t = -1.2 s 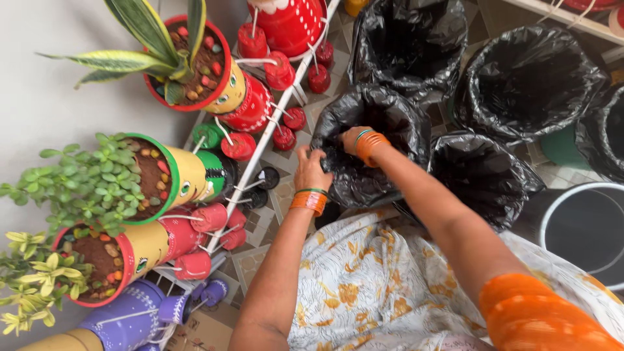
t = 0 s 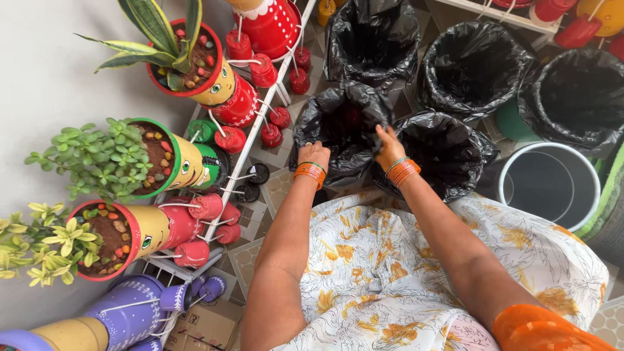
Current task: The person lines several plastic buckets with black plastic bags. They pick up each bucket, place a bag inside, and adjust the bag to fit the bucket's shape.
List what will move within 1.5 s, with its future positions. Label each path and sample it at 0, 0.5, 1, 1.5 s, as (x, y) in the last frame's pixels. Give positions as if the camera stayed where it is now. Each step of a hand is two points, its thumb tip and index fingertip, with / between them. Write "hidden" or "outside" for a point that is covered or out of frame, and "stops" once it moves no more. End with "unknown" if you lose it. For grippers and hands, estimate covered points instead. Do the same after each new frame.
black plastic bag: (343, 132) (337, 118) (327, 125) (315, 156)
left hand: (322, 159)/(324, 156) (343, 170)/(333, 157) (328, 130)/(330, 124) (319, 281)/(315, 272)
right hand: (380, 127)/(385, 125) (343, 147)/(338, 148) (336, 139)/(336, 131) (310, 208)/(303, 192)

